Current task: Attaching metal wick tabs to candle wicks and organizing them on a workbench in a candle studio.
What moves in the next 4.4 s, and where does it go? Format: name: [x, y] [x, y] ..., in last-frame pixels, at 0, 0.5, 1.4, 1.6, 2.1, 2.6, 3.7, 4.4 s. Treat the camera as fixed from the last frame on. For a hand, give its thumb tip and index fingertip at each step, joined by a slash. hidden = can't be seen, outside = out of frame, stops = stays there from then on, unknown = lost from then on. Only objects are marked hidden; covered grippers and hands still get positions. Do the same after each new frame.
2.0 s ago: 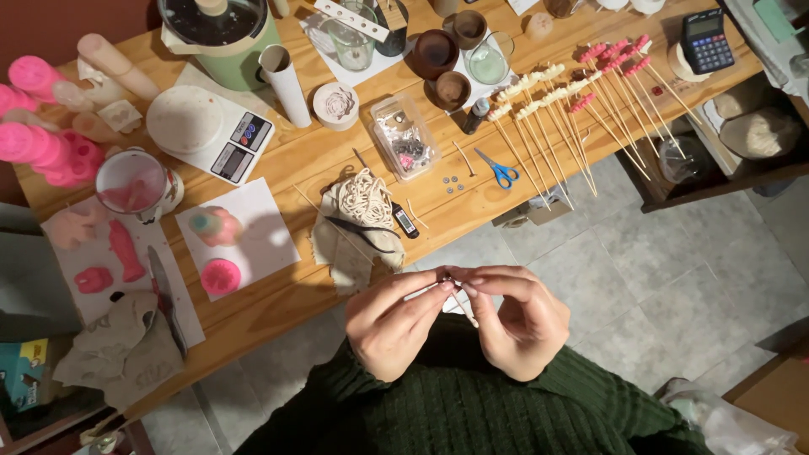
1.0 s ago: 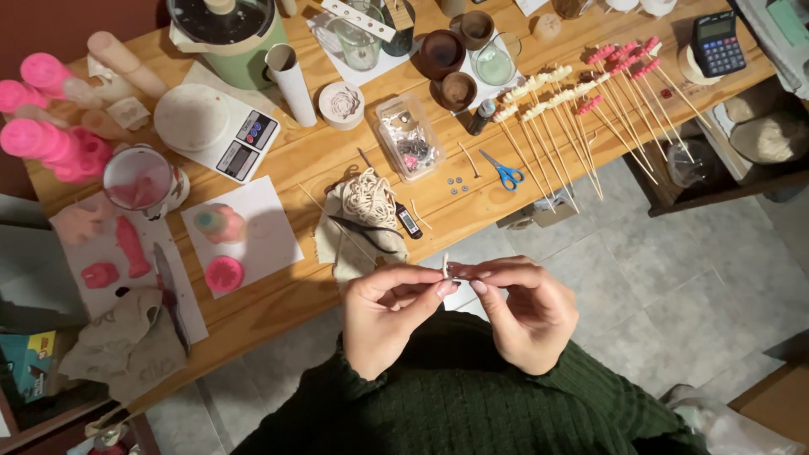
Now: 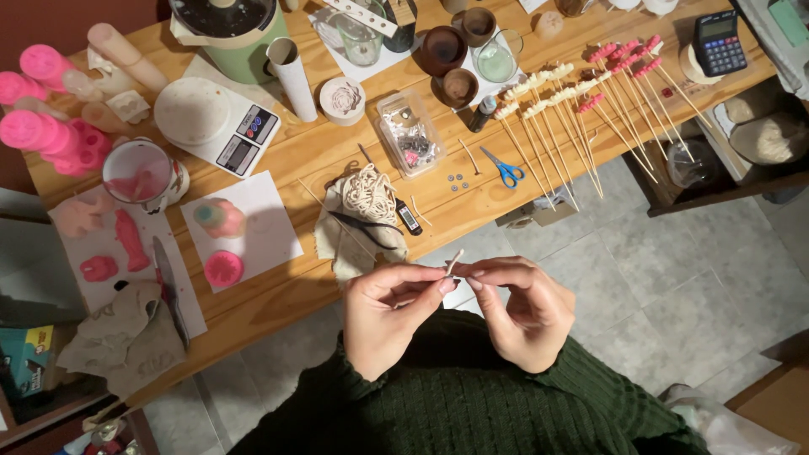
short white candle wick: [454, 262] [456, 266] [461, 292] [465, 305] [474, 314] [469, 299] [448, 308] [447, 276]
right hand: [468, 287]/[479, 278] [468, 287]/[476, 280] [477, 289]/[483, 290] [494, 290]/[506, 288] [479, 292]/[488, 291] [475, 291]/[482, 289] [469, 286]/[480, 281] [456, 285]/[463, 281]

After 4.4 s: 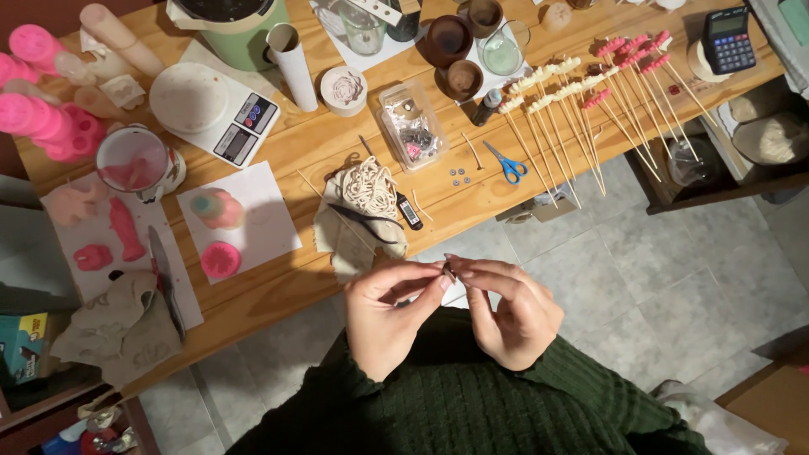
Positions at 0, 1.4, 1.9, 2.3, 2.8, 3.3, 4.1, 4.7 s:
short white candle wick: [451, 273] [457, 304] [457, 309] [455, 304] [441, 310] [443, 311] [453, 312] [465, 308]
left hand: [445, 287]/[440, 271] [440, 293]/[434, 276] [440, 296]/[437, 278] [440, 293]/[434, 276] [437, 295]/[434, 280] [438, 296]/[435, 283] [437, 298]/[434, 286] [438, 297]/[437, 280]
right hand: [460, 282]/[469, 280] [467, 287]/[473, 284] [471, 287]/[483, 283] [466, 287]/[470, 287] [475, 292]/[483, 289] [475, 293]/[482, 293] [468, 296]/[479, 297] [465, 297]/[470, 298]

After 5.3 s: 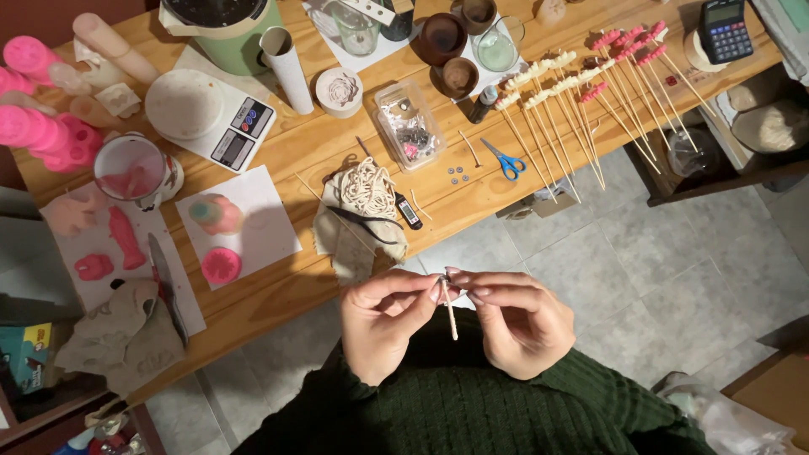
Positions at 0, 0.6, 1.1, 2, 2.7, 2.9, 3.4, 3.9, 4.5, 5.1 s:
short white candle wick: [450, 312] [464, 306] [454, 314] [453, 304] [401, 295] [391, 294] [415, 293] [445, 292] [514, 289] [505, 257]
small round metal wick tab: [445, 281] [444, 277] [448, 281] [445, 270] [393, 261] [385, 261] [396, 261] [452, 258] [540, 263] [531, 242]
left hand: [438, 299]/[436, 283] [435, 297]/[433, 284] [437, 300]/[434, 289] [436, 289]/[435, 275] [385, 283]/[383, 267] [379, 283]/[376, 265] [389, 280]/[388, 263] [434, 272]/[441, 262] [503, 273]/[513, 261] [497, 245]/[506, 240]
right hand: [474, 298]/[483, 296] [464, 299]/[468, 298] [483, 293]/[493, 293] [473, 289]/[485, 291] [419, 280]/[428, 283] [409, 280]/[419, 285] [408, 277]/[412, 282] [471, 283]/[479, 283] [564, 277]/[578, 280] [560, 271]/[573, 269]

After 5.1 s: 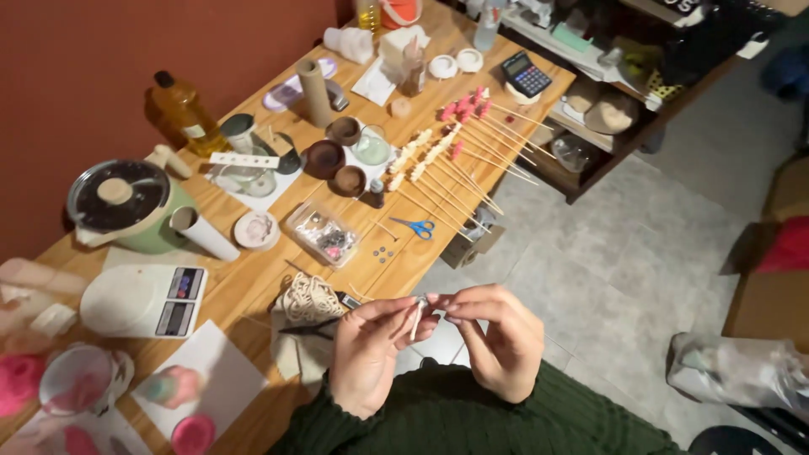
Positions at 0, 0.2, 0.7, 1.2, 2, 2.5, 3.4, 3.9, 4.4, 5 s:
short white candle wick: [416, 322] [413, 323] [416, 328] [441, 338] [433, 351] [435, 351] [435, 354] [439, 350] stops
small round metal wick tab: [422, 302] [413, 303] [408, 308] [417, 314] [417, 323] stops
left hand: [403, 316]/[411, 307] [396, 320]/[405, 310] [400, 326]/[401, 314] [417, 338]/[413, 320] [414, 342]/[407, 335] [414, 346]/[408, 337] stops
right hand: [449, 317]/[452, 312] [436, 317]/[439, 313] [429, 317]/[433, 317] [433, 322]/[436, 323] [438, 333]/[448, 333] [437, 336]/[444, 338] [437, 338]/[445, 337] [434, 337]/[441, 338] [440, 334]/[446, 337] [441, 335]/[446, 339]

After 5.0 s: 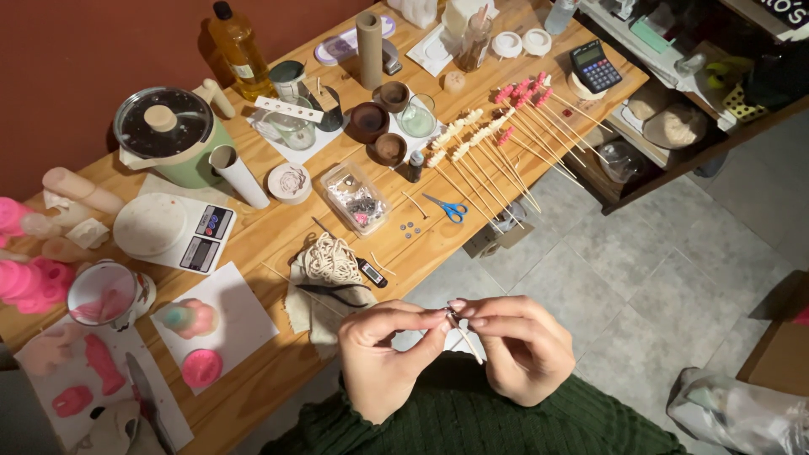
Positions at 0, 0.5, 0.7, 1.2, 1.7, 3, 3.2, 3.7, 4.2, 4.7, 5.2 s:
short white candle wick: [470, 343] [471, 339] [471, 337] [452, 334] [453, 335] [466, 353] [464, 358] [470, 356] [452, 356] stops
small round metal wick tab: [451, 312] [449, 310] [451, 309] [445, 303] [446, 304] [458, 337] [455, 333] [451, 331] [445, 319] stops
left hand: [443, 333]/[439, 323] [441, 331]/[439, 319] [443, 329]/[439, 316] [440, 319]/[437, 302] [442, 318]/[437, 304] [453, 345]/[445, 344] [450, 342]/[439, 344] [448, 345]/[439, 346] [437, 341]/[432, 332] [436, 343]/[431, 328] [432, 344]/[425, 334]
right hand: [471, 324]/[478, 328] [462, 322]/[467, 327] [463, 321]/[469, 322] [479, 314]/[478, 312] [472, 314]/[476, 315] [486, 346]/[493, 350] [479, 343]/[489, 349] [470, 339]/[473, 346] [475, 337]/[491, 334] [472, 332]/[479, 338] [456, 333]/[464, 338]

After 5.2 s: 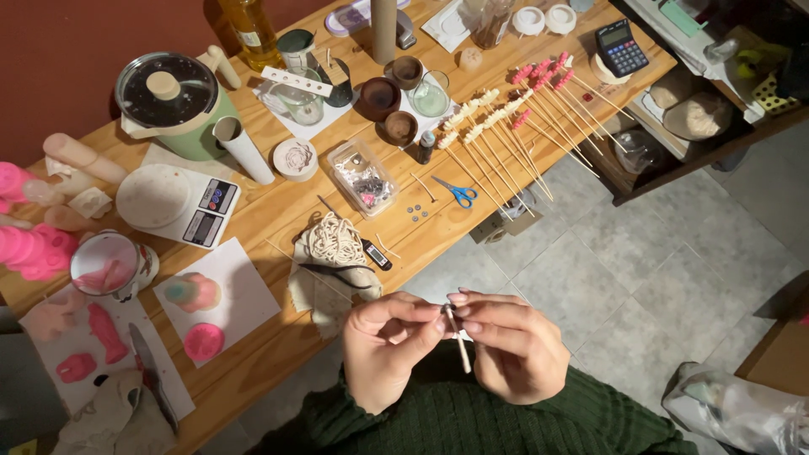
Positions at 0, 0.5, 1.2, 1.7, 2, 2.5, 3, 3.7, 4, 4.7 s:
short white candle wick: [460, 344] [455, 346] [456, 337] [461, 375] [459, 407] [452, 421] [447, 421] [457, 414] [454, 419] [452, 402]
small round metal wick tab: [449, 308] [448, 311] [442, 305] [462, 352] [462, 374] [459, 384] [460, 398] [460, 396] [462, 399] [455, 380]
thin metal needle: hidden [463, 318] hidden hidden hidden hidden [522, 376] [511, 389] [524, 397] hidden
left hand: [439, 332]/[433, 321] [440, 331]/[436, 323] [434, 327]/[427, 316] [452, 360]/[450, 359] [447, 383]/[445, 378] [447, 388]/[446, 383] [455, 399]/[451, 408] [454, 396]/[447, 406] [453, 397]/[449, 406] [449, 384]/[442, 383]
right hand: [465, 322]/[475, 329] [473, 321]/[481, 324] [470, 320]/[481, 324] [525, 287]/[500, 301] [473, 361]/[458, 369] [469, 372]/[463, 381] [478, 375]/[461, 388] [469, 381]/[467, 384] [475, 389]/[457, 388] [479, 376]/[470, 377]

